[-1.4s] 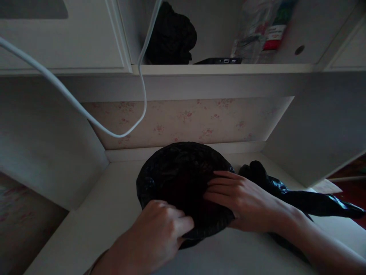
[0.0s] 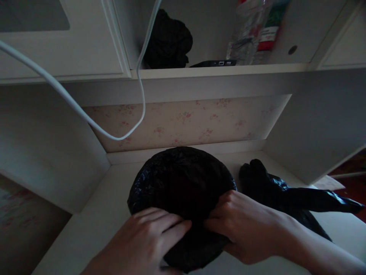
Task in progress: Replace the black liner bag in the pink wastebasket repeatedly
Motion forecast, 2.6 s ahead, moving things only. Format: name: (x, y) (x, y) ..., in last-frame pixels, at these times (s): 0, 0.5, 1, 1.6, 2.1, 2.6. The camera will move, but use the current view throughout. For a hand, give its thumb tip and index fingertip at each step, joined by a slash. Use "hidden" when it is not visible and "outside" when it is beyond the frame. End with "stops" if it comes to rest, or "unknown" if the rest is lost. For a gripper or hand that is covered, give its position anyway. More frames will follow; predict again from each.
empty black liner bag: (183, 202) (183, 204) (185, 203) (181, 198) (180, 193) (179, 195)
right hand: (218, 245)/(214, 237) (218, 258)/(211, 235) unknown

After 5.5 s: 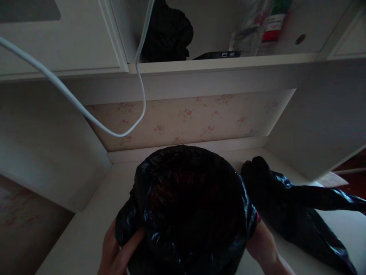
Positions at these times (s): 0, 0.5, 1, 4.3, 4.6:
empty black liner bag: (188, 212) (186, 204) (188, 198) (131, 226) (134, 226)
right hand: (249, 208)/(223, 195) (237, 182)/(226, 174) (244, 207)/(233, 199) (168, 243)/(167, 229) (173, 254)/(175, 222)

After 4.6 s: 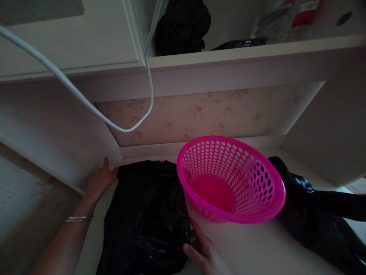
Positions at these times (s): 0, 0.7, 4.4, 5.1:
empty black liner bag: (146, 218) (140, 214) (131, 212) (131, 212)
black liner bag with bottles: (315, 215) (315, 215) (344, 119) (232, 158)
pink perforated wastebasket: (229, 180) (229, 180) (229, 180) (234, 203)
left hand: (124, 163)/(119, 162) (168, 179)/(169, 169) (175, 240)/(180, 228) (202, 210)/(209, 200)
right hand: (184, 247)/(184, 217) (177, 260)/(169, 232) outside (245, 137)/(244, 128)

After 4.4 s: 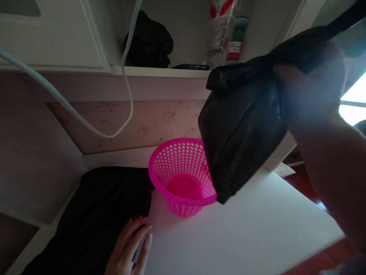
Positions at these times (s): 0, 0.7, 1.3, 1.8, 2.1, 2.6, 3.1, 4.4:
black liner bag with bottles: (246, 122) (188, 152) (176, 182) (182, 186) (182, 186) (181, 187) (187, 191) (183, 189)
pink perforated wastebasket: (183, 177) (192, 189) (192, 189) (193, 194) stops
left hand: (146, 240)/(151, 227) (170, 203)/(176, 192) (168, 221)/(173, 209) (175, 175)/(178, 175) (166, 171)/(170, 176) (158, 166)/(164, 168) (180, 182)/(185, 179) (169, 178)/(176, 173)
right hand: (269, 69)/(283, 44) (201, 137)/(199, 130) (185, 183)/(188, 172) (192, 180)/(196, 180) (197, 174)/(200, 176) (190, 187)/(189, 174) (194, 178)/(195, 183) (202, 181)/(195, 177)

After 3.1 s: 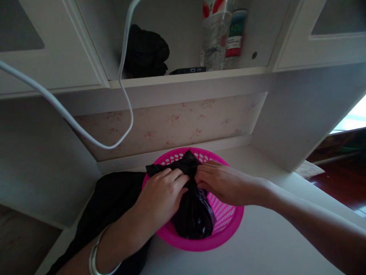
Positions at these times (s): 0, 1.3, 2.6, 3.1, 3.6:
black liner bag with bottles: (190, 200) (185, 200) (186, 229) (202, 235) (186, 210)
left hand: (184, 190)/(190, 187) (171, 188)/(178, 182) outside unknown
right hand: (198, 185)/(200, 190) (206, 190)/(198, 185) (242, 209)/(242, 204) (252, 217)/(241, 192) (251, 219)/(234, 213)

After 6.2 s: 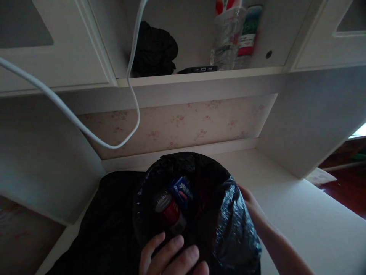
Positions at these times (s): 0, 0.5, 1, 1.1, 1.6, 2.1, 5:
black liner bag with bottles: (196, 214) (188, 192) (186, 195) (186, 196) (187, 195) (184, 202) (184, 193)
right hand: (221, 192)/(217, 185) (232, 209)/(232, 189) (225, 209)/(217, 210) (225, 214)/(216, 215) (223, 167)/(215, 166) (221, 178)/(214, 179) unknown

